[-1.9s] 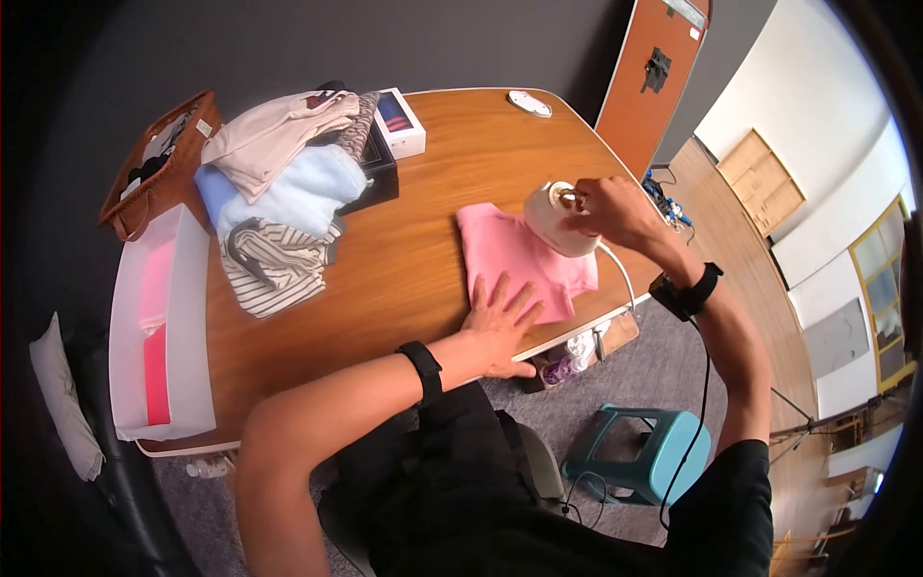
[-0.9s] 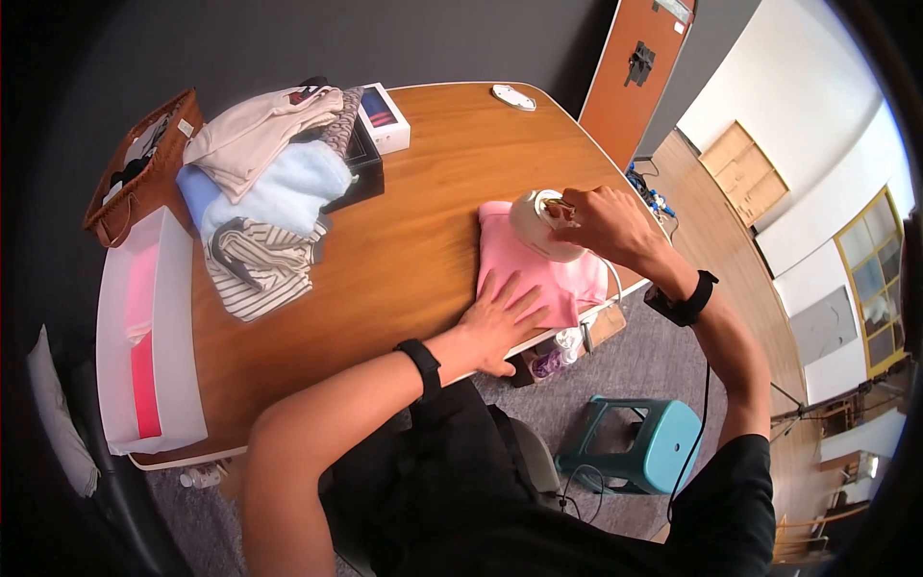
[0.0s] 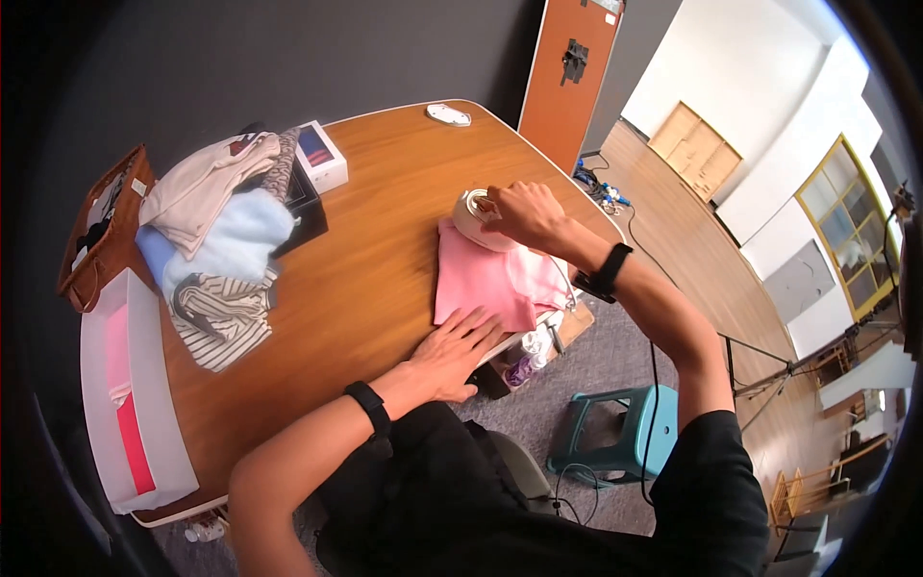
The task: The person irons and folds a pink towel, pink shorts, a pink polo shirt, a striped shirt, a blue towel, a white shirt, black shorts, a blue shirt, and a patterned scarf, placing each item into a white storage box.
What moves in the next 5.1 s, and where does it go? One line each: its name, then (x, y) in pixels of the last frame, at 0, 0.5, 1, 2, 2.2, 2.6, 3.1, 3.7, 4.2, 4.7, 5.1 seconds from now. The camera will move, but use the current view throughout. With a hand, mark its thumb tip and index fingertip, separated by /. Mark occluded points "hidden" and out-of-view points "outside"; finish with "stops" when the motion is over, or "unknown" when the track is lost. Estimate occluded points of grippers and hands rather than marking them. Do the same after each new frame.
cream handheld iron: (483, 219) (542, 257) (539, 267) (586, 220) (578, 231) stops
folded pink polo shirt: (496, 278) (487, 278) (487, 277) (407, 329) (415, 323) (330, 374) hidden (122, 443) (137, 438) (143, 461) (137, 457)
left hand: (473, 389)/(502, 326) (464, 385)/(473, 322) (499, 369)/(506, 316) (347, 378)/(342, 343) (362, 326)/(343, 301) (306, 353)/(316, 324) unknown
right hand: (486, 230)/(496, 208) (546, 265)/(558, 241) (548, 276)/(557, 252) (587, 219)/(588, 193) (565, 214)/(568, 187) (491, 299)/(490, 285) (461, 311)/(459, 303) (444, 327)/(441, 315) (445, 325)/(443, 315) (440, 327)/(437, 316) (441, 331)/(439, 322)

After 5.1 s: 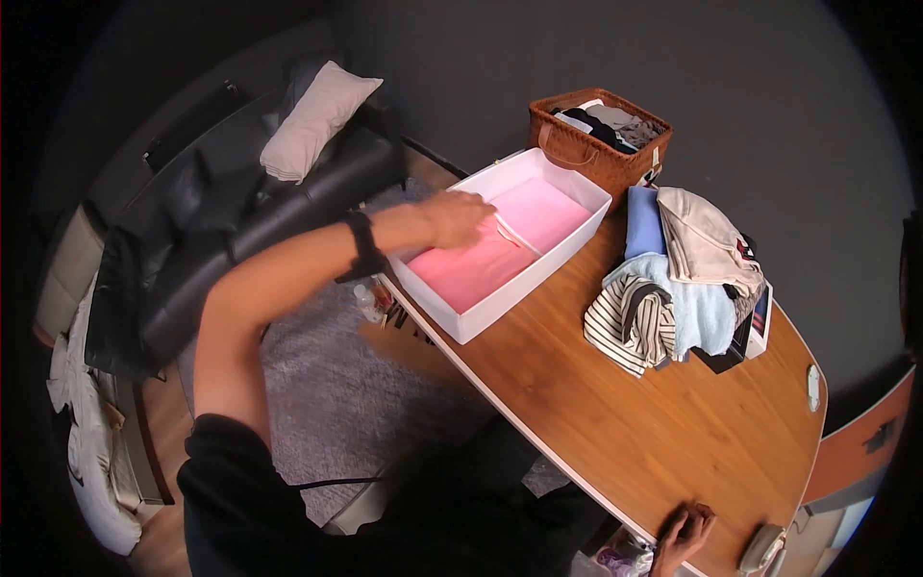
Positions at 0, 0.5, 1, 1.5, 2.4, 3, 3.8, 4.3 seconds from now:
black and white striped t-shirt: (630, 323) (630, 323) (630, 323) (630, 323) (630, 323) (656, 353) (718, 458) (721, 458)
left hand: (472, 237)/(495, 211) (437, 238)/(447, 222) (434, 249)/(443, 234) (436, 244)/(434, 245) (729, 250)/(734, 234) (680, 339)/(681, 331) (688, 409)/(696, 392) (727, 407)/(729, 397)
right hand: (686, 512)/(690, 506) (685, 515)/(689, 512) (687, 514)/(690, 511) (685, 515)/(689, 511) (694, 519)/(697, 520) (689, 518)/(691, 519) (728, 528)/(733, 521) (727, 509)/(732, 498)

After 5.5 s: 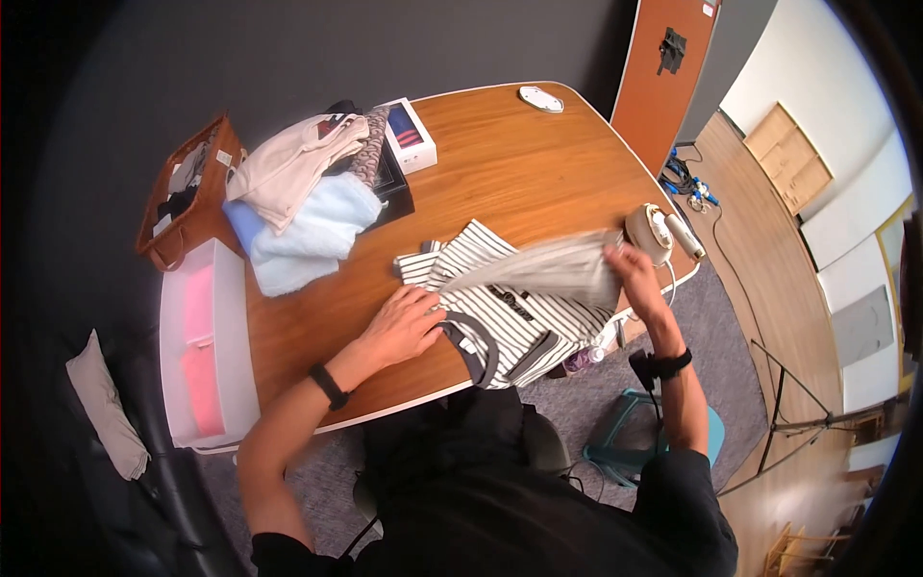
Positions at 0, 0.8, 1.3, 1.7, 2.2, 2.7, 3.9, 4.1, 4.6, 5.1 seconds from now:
black and white striped t-shirt: (516, 304) (517, 275) (518, 261) (518, 264) (518, 262) (548, 265) (548, 235) (549, 227) (520, 248) (519, 255)
left hand: (441, 332)/(440, 316) (476, 262)/(472, 226) (483, 240)/(495, 200) (454, 314)/(435, 266) (448, 297)/(434, 247) (470, 275)/(473, 228) (454, 286)/(482, 267) (443, 245)/(466, 231) (404, 293)/(411, 267) (425, 308)/(427, 285)
right hand: (607, 250)/(600, 262) (552, 319)/(570, 278) (548, 339)/(548, 313) (565, 331)/(570, 322) (574, 294)/(582, 267) (590, 330)/(617, 305) (579, 311)/(606, 279) (570, 314)/(597, 281) (558, 344)/(561, 330) (564, 357)/(562, 345)

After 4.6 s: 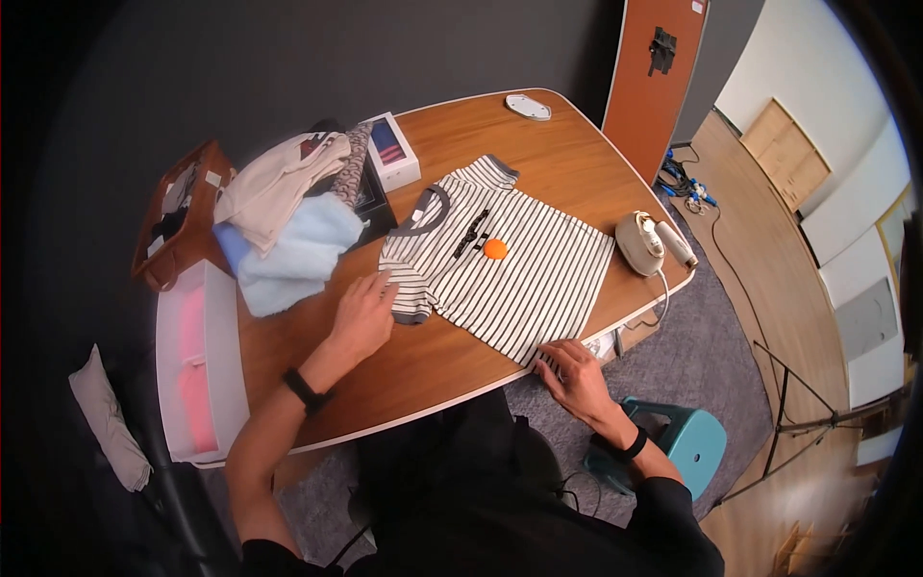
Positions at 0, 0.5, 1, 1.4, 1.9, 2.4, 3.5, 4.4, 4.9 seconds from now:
cream handheld iron: (643, 242) (643, 242) (643, 242) (643, 242) (641, 242) (623, 271) (647, 265) (612, 253) (629, 230)
left hand: (387, 312)/(393, 286) (408, 328)/(410, 304) (458, 265)/(440, 226) (450, 270)/(436, 233) (522, 398)/(547, 362) (536, 385)/(546, 364) (518, 386)/(544, 356) (530, 386)/(547, 360) (528, 385)/(548, 360)
right hand: (542, 362)/(544, 348) (547, 375)/(546, 363) (554, 320)/(570, 277) (564, 328)/(580, 283) (647, 238)/(665, 219) (647, 280)/(662, 265) (659, 273)/(669, 263) (628, 250)/(637, 243) (640, 229)/(649, 224)

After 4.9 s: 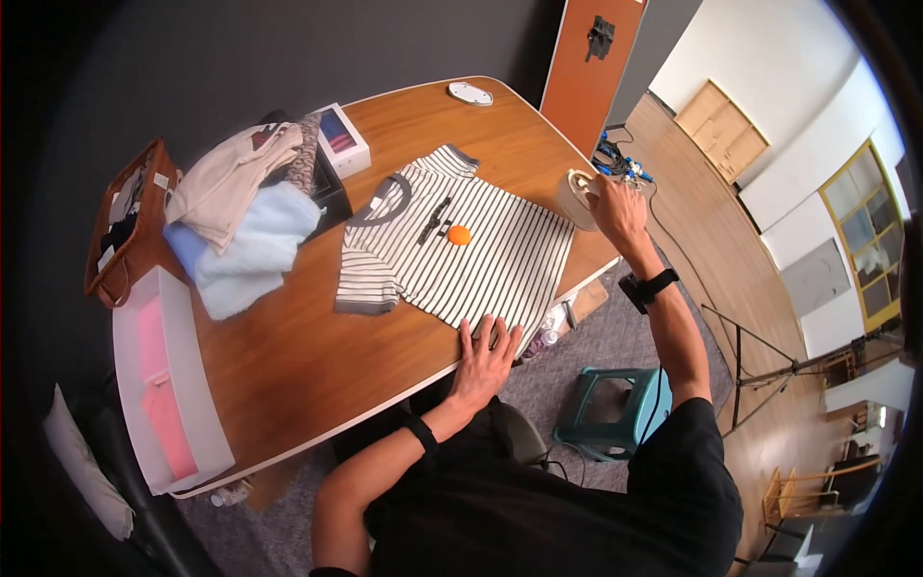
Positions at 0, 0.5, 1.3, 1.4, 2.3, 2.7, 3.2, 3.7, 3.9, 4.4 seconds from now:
cream handheld iron: (580, 199) (554, 205) (491, 275) (484, 287) (549, 278) (581, 243) (481, 259) (491, 276) (537, 279) (519, 237)
black and white striped t-shirt: (466, 250) (464, 248) (462, 250) (462, 250) (466, 251) (469, 249) (443, 251) (452, 254) (466, 257) (461, 287)
left hand: (501, 355)/(517, 327) (498, 356)/(510, 325) (470, 362)/(472, 332) (467, 365)/(471, 332) (465, 363)/(474, 335) (471, 369)/(477, 335) (465, 375)/(466, 327) (457, 373)/(468, 329) (454, 372)/(469, 335) (432, 395)/(431, 356)
right hand: (591, 197)/(599, 192) (568, 198)/(575, 191) (516, 277)/(512, 250) (508, 285)/(504, 259) (572, 276)/(576, 253) (597, 243)/(605, 227) (502, 263)/(503, 236) (513, 277)/(513, 253) (558, 277)/(559, 256) (539, 235)/(541, 214)

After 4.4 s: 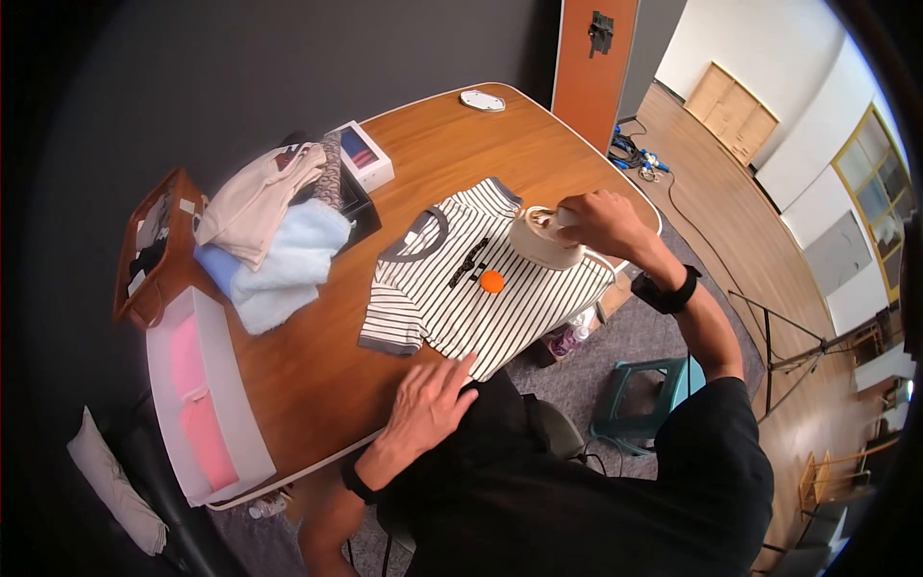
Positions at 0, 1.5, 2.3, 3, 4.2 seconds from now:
cream handheld iron: (545, 237) (544, 191) (522, 179) (563, 177) (515, 201)
black and white striped t-shirt: (495, 288) (506, 274) stops
left hand: (472, 394)/(470, 357) (450, 295)/(434, 256) unknown
right hand: (565, 234)/(564, 213) (549, 181)/(556, 171) (531, 168)/(536, 167) (572, 162)/(578, 159) (524, 189)/(527, 179)

